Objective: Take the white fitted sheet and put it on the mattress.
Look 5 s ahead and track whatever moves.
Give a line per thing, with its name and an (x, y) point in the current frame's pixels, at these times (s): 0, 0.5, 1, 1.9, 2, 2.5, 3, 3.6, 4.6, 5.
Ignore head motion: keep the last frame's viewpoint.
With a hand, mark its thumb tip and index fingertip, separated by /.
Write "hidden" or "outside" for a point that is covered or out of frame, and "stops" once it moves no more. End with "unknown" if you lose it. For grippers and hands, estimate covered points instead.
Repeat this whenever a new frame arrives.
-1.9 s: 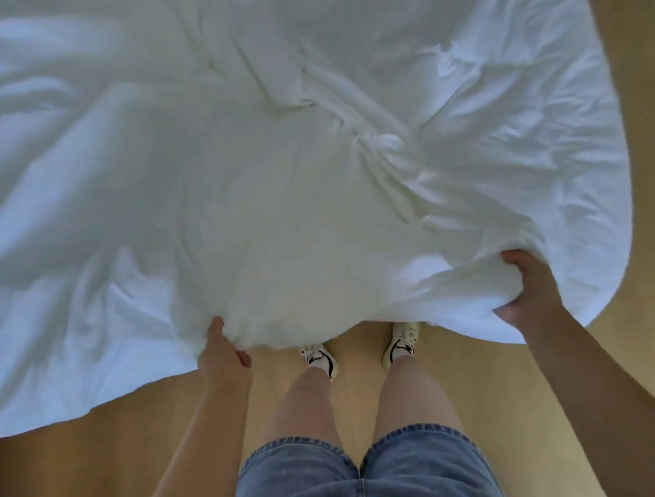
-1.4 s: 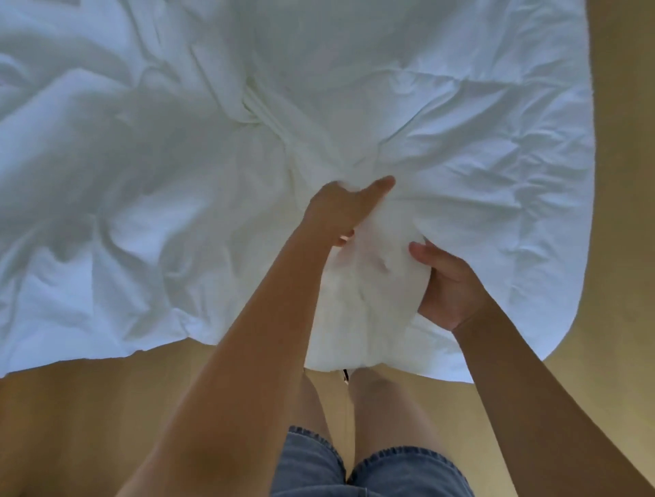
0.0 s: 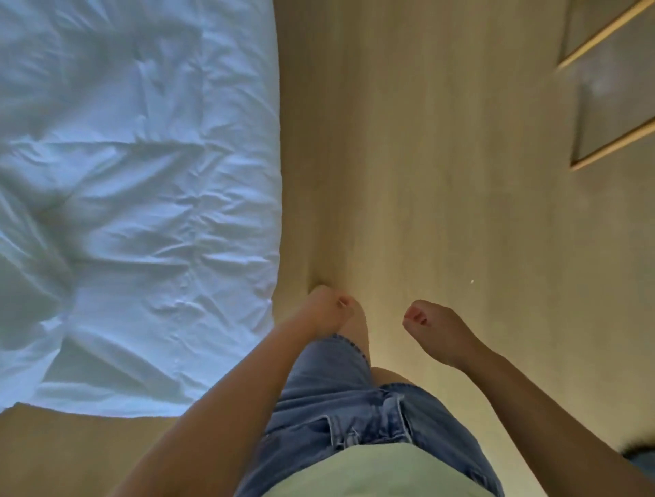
white duvet cover: (26, 307) (26, 307) (26, 307) (26, 307) (26, 307) (26, 307) (26, 307) outside outside outside
left hand: (346, 306)/(349, 309) (374, 90)/(367, 107) outside outside outside outside outside outside outside outside
right hand: (404, 319)/(404, 324) (458, 99)/(459, 108) outside outside outside outside outside outside outside outside

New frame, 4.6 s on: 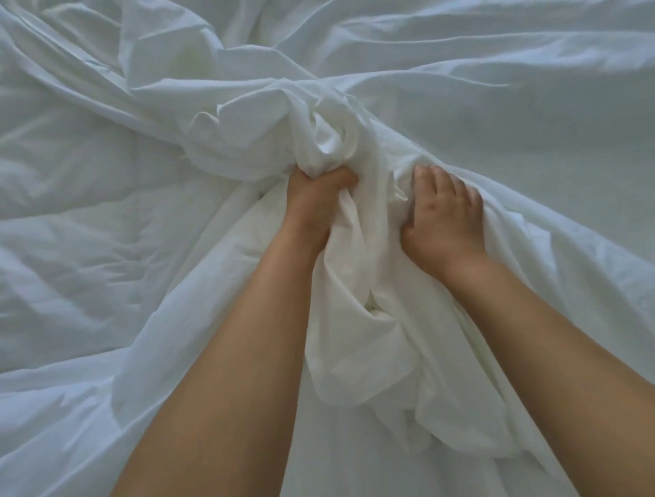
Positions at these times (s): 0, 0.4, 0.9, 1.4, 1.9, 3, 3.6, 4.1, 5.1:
white duvet cover: (358, 154) (377, 140) (410, 158) (433, 226) (425, 235) (250, 282) outside outside outside
left hand: (357, 183)/(350, 164) (365, 173)/(297, 193) (345, 219)/(337, 207) (296, 412)/(288, 397) (364, 362)/(353, 340) outside outside outside outside
right hand: (409, 208)/(418, 164) (402, 220)/(405, 202) (456, 225)/(446, 215) (514, 354)/(512, 286) (385, 341)/(403, 272) (337, 467)/(326, 343) outside (100, 492)/(70, 411) outside/(124, 461)

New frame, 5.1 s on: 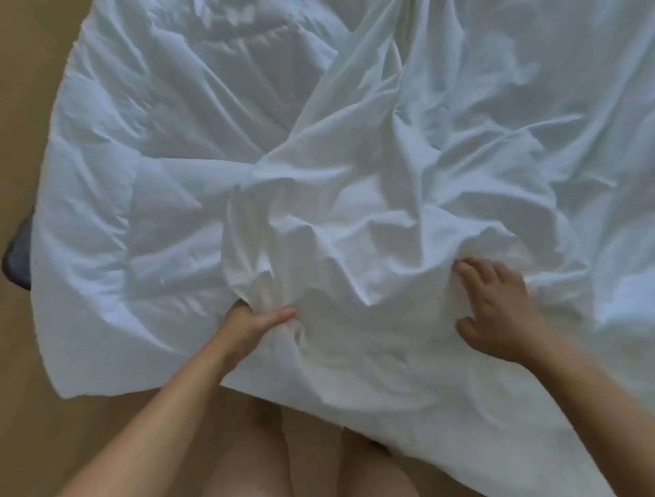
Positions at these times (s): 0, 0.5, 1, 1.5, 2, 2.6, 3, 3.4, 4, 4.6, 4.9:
white duvet cover: (450, 184) (417, 193) (370, 188) (366, 196) (381, 195) (371, 191) (381, 170) (516, 137) (544, 100) outside outside
white quilted duvet: (164, 184) (164, 184) (164, 184) (156, 130) (120, 201) (194, 129) (179, 106) (337, 154) (347, 70) (639, 147) outside
left hand: (298, 310)/(288, 289) (253, 240)/(264, 242) (191, 227)/(215, 246) (182, 225)/(193, 229) (297, 336)/(307, 296) (178, 272)/(158, 265) (239, 233)/(251, 190) (323, 184)/(314, 167) (350, 86)/(343, 86) unknown
right hand: (460, 327)/(458, 276) (360, 254)/(355, 242) (353, 295)/(370, 238) (356, 263)/(354, 255) (329, 243)/(329, 235) (362, 287)/(378, 250) (191, 175)/(271, 159) (402, 209)/(401, 205) (379, 114)/(405, 107) outside outside

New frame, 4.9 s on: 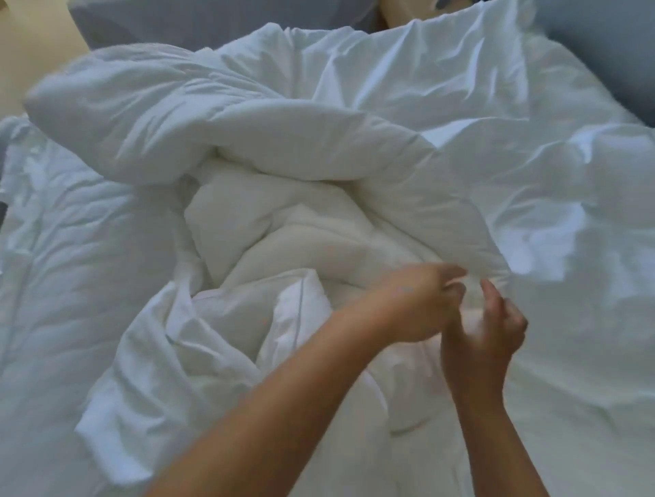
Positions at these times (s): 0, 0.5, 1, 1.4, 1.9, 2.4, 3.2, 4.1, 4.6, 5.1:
white duvet cover: (512, 164) (324, 106) (224, 409) stops
white quilted duvet: (287, 184) (218, 226) (93, 131) stops
white fitted sheet: (82, 277) (82, 277) (82, 277) outside outside outside outside (99, 254) (103, 213) (143, 204)
left hand: (459, 281)/(459, 266) (159, 329)/(120, 314) outside outside outside outside outside outside (19, 122)/(18, 121) (14, 120)/(16, 119)
right hand: (445, 299)/(479, 286) (188, 322)/(202, 288) outside outside outside outside outside outside outside/(11, 155) (8, 143)/(31, 139)

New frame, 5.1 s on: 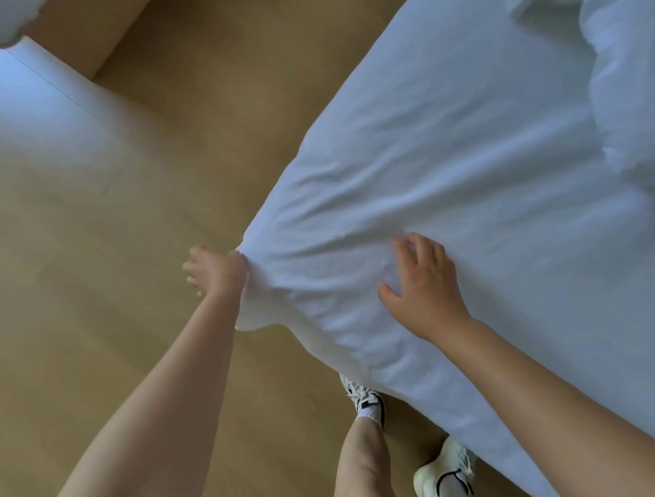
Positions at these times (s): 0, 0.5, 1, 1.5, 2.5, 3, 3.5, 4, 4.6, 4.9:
white duvet cover: (542, 10) (542, 10) (542, 10) (542, 10) (542, 10) (542, 10) (542, 10) outside outside outside
white quilted duvet: (624, 82) (624, 82) (624, 82) (624, 82) outside outside outside outside stops
white fitted sheet: (471, 205) (486, 207) (469, 248) (524, 283) (518, 199) stops
left hand: (224, 256)/(203, 254) (362, 147)/(355, 161) (317, 204)/(299, 186) (575, 444)/(594, 398) outside outside outside outside outside outside
right hand: (383, 282)/(394, 242) (432, 231)/(430, 222) (392, 315)/(390, 291) (637, 446)/(637, 424) outside outside outside outside outside outside

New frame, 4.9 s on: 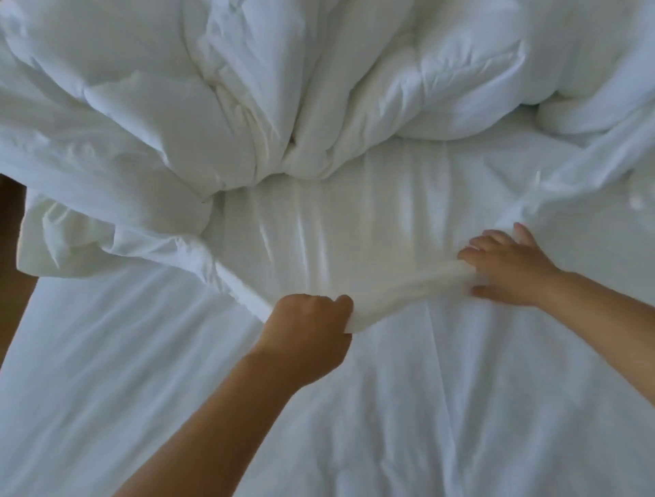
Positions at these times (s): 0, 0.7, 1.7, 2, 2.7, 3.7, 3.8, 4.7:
white duvet cover: (358, 236) (381, 276) (359, 293) (320, 304) (153, 350) (96, 219) (109, 226) (462, 237)
white quilted duvet: (297, 82) (297, 82) (297, 82) (297, 82) (318, 133) (467, 152) (475, 135) (608, 233)
left hand: (340, 313)/(332, 313) (393, 496)/outside (200, 343)/(216, 327) (158, 369)/(123, 392) (28, 172)/(18, 162) (233, 374)/(243, 323) (259, 475)/(285, 423) outside
right hand: (467, 284)/(464, 257) (505, 319)/(501, 316) (239, 461)/(254, 461) (311, 436)/(324, 420) (25, 187)/(45, 114) (192, 465)/(241, 467) (223, 331)/(269, 286) outside

